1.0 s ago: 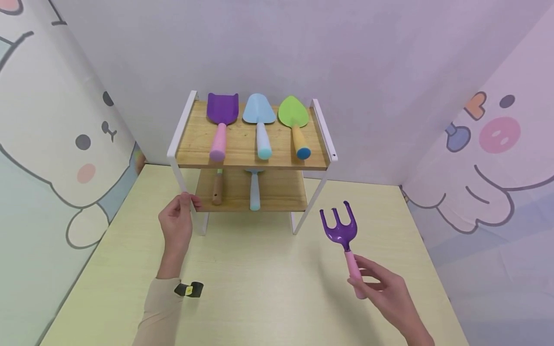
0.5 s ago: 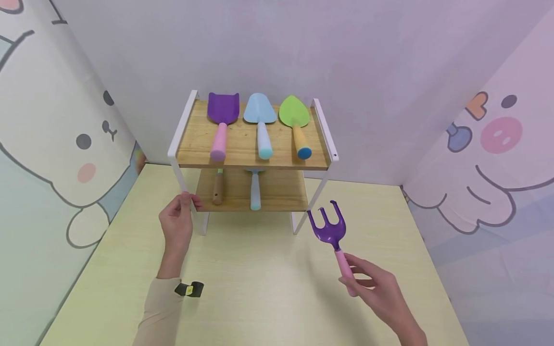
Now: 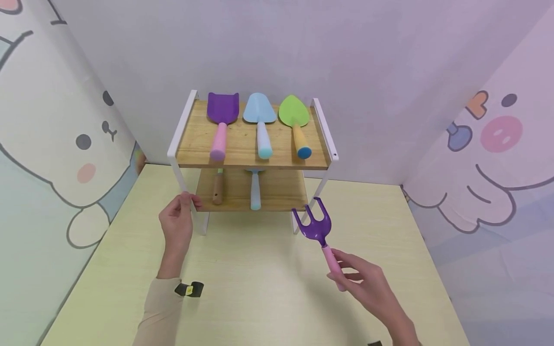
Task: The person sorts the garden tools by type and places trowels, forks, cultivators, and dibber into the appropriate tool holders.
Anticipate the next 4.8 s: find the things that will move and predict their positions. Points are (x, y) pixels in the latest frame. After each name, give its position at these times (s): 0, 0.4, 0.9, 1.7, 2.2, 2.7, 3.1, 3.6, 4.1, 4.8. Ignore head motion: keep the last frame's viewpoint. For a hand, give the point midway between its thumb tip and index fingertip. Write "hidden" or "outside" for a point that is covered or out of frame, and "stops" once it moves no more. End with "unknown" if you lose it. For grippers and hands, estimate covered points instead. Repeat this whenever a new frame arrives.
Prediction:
purple garden fork with pink handle: (325, 246) (316, 241) (307, 232) (297, 215) (296, 203) (293, 195) (290, 189) (288, 183) (286, 177) (282, 176)
right hand: (331, 268) (323, 264) (313, 256) (301, 239) (297, 225) (293, 214) (287, 206) (282, 200) (278, 197) (280, 195)

